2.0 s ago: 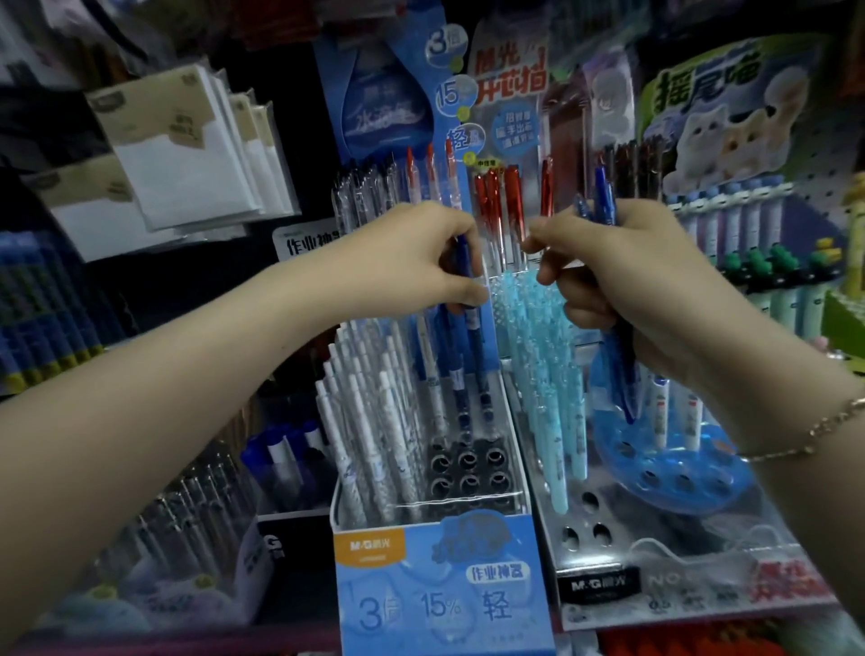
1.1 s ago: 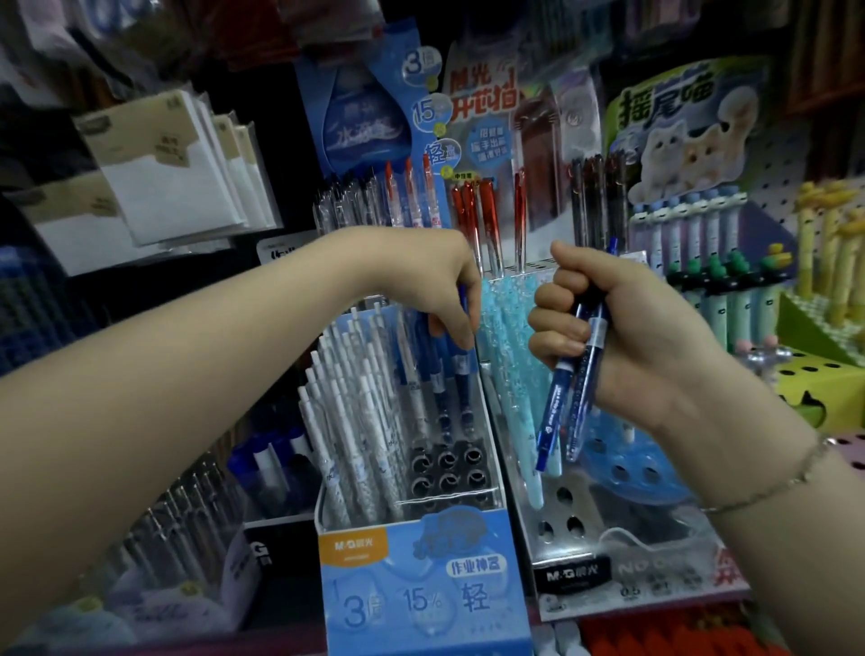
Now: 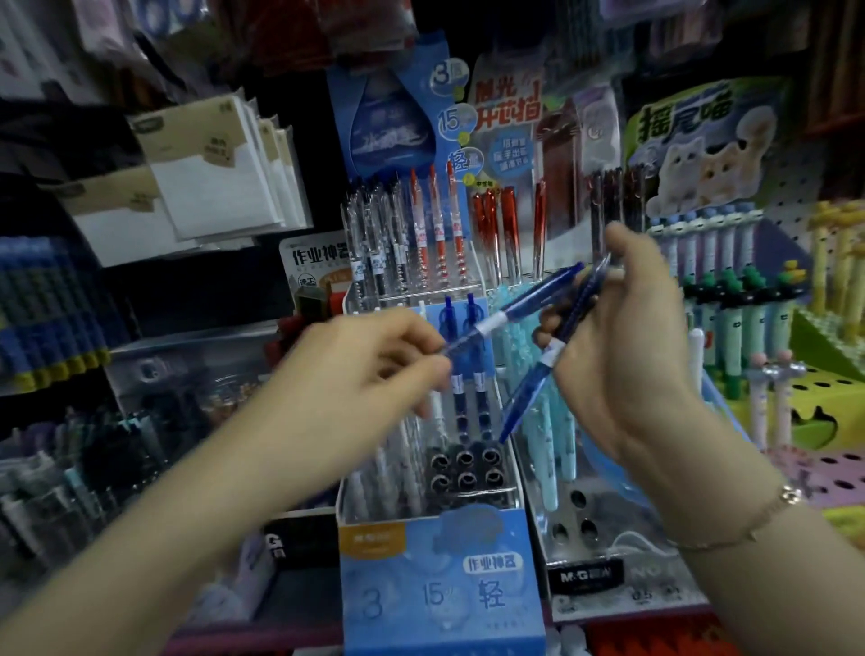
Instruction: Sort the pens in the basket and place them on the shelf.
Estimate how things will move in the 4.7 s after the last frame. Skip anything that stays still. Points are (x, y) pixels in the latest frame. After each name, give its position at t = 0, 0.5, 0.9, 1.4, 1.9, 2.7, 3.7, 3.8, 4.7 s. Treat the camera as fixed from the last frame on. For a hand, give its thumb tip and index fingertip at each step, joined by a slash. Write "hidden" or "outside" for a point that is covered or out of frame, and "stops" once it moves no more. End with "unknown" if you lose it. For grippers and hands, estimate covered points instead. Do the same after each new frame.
blue gel pen: (503, 317) (421, 317) (384, 289) (348, 280) (349, 309) (430, 291) (450, 342) (450, 347) (452, 375)
blue gel pen: (551, 354) (574, 385) (577, 302) (506, 321) (477, 364) (478, 378) stops
left hand: (453, 363)/(456, 367) (408, 291)/(414, 301) (374, 272)/(379, 268) (337, 256)/(337, 256) (332, 285)/(332, 292) (415, 338)/(408, 331) (472, 343)/(476, 273) (473, 340)/(476, 284) (465, 352)/(455, 324)
right hand: (597, 232)/(576, 270) (537, 316)/(535, 297) (530, 318)/(480, 291) (477, 357)/(484, 362) (486, 387)/(493, 385) (435, 241)/(470, 205) (516, 330)/(492, 307) (490, 323)/(474, 284) (461, 334)/(466, 320)

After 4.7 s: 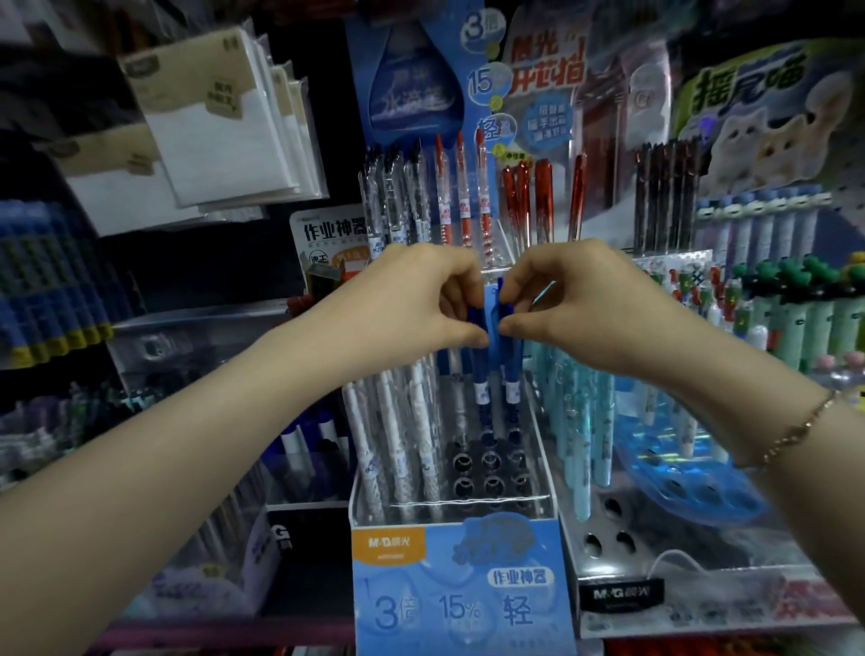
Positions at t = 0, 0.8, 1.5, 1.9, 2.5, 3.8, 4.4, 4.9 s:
left hand: (495, 342)/(485, 311) outside outside outside outside outside outside outside
right hand: (492, 323)/(498, 306) outside outside outside outside outside outside outside

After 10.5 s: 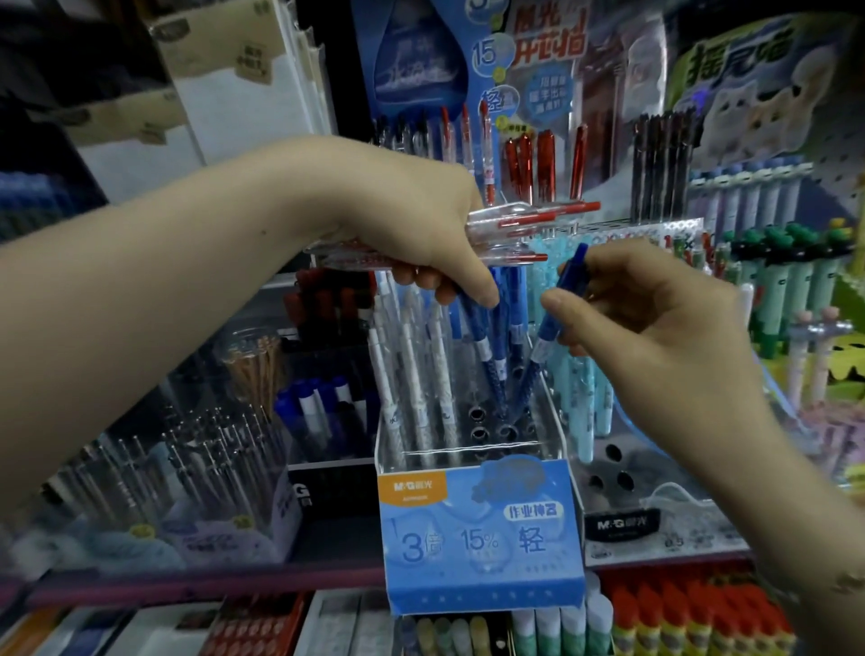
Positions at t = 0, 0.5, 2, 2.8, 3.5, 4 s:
blue gel pen: (484, 349) (496, 366) hidden hidden hidden hidden
blue gel pen: (549, 331) (519, 373) (503, 388) stops
bunch of red gel pens: (457, 237) (479, 256) (484, 272) (418, 160) (417, 77) (427, 87)
left hand: (509, 292)/(453, 293) (525, 313)/(480, 302) (573, 235)/(585, 279) (462, 143)/(459, 186) (445, 58)/(444, 122) (446, 48)/(471, 81)
right hand: (541, 297)/(558, 268) (501, 347)/(527, 328) (533, 176)/(503, 254) (500, 92)/(500, 74) (453, 130)/(465, 146) (457, 192)/(462, 190)

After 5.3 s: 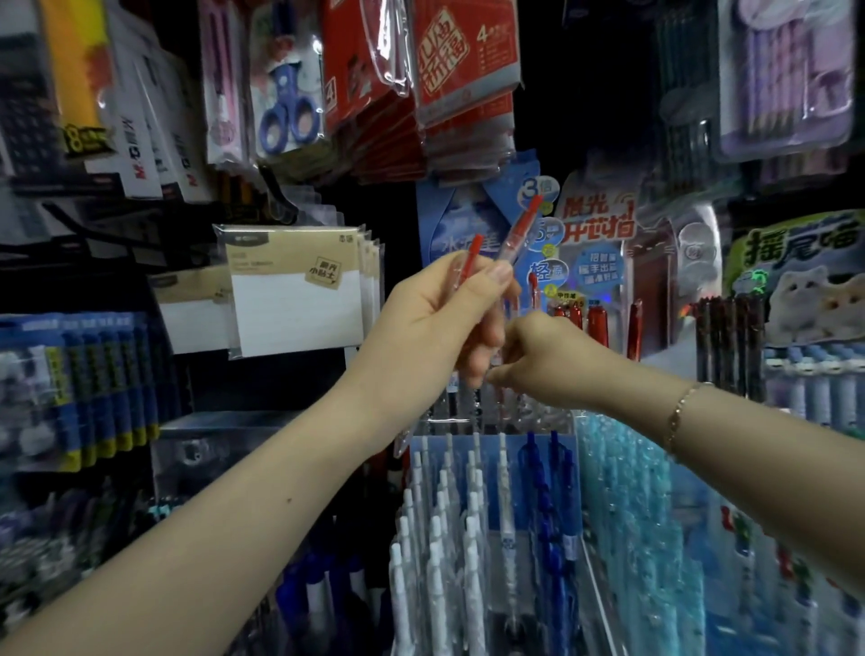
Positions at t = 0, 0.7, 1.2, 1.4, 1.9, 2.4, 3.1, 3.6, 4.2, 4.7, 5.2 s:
bunch of red gel pens: (473, 304) (442, 315) (442, 281) (466, 282) (471, 309) (506, 257) (534, 306) (516, 341) (516, 347) stops
red gel pen: hidden hidden hidden hidden hidden hidden hidden (542, 365) (536, 342) (538, 313) (538, 299)
left hand: (503, 267)/(522, 297) (479, 267)/(481, 295) (505, 260)/(500, 232) (514, 281)/(522, 248) (495, 321)/(494, 313) (551, 188)/(568, 230) (560, 263)/(549, 252) (536, 284)/(521, 281) (525, 312)/(518, 296) (515, 296)/(518, 278) (537, 278)/(554, 249)
right hand: (481, 372)/(497, 363) (507, 351)/(505, 355) (492, 347)/(501, 335) (492, 357)/(504, 356) (488, 398)/(507, 388) (502, 326)/(487, 329) (529, 331)/(525, 334) (511, 340)/(525, 341) (527, 312)/(532, 282) (532, 266)/(541, 268) (524, 250)/(534, 249)

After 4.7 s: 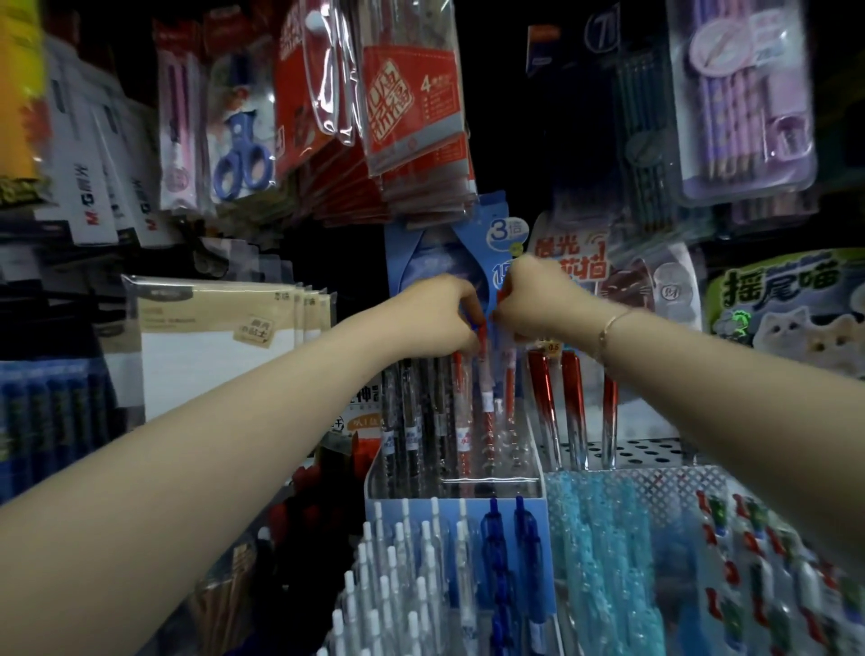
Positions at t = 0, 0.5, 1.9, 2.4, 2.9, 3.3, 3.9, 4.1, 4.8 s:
red gel pen: (510, 358) (503, 347) (503, 363) (490, 394) (489, 409) (488, 405) hidden hidden hidden
left hand: (482, 342)/(486, 322) (501, 325)/(519, 294) (491, 360)/(500, 354) (490, 365)/(487, 355) (487, 325)/(491, 329) (474, 330)/(469, 321) (503, 367)/(487, 295) (542, 488)/(587, 441) unknown
right hand: (502, 309)/(510, 311) (486, 295)/(497, 295) (488, 326)/(499, 308) (475, 372)/(484, 342) (478, 391)/(499, 393) (514, 402)/(505, 384) (513, 364)/(474, 290) (541, 421)/(485, 388) unknown

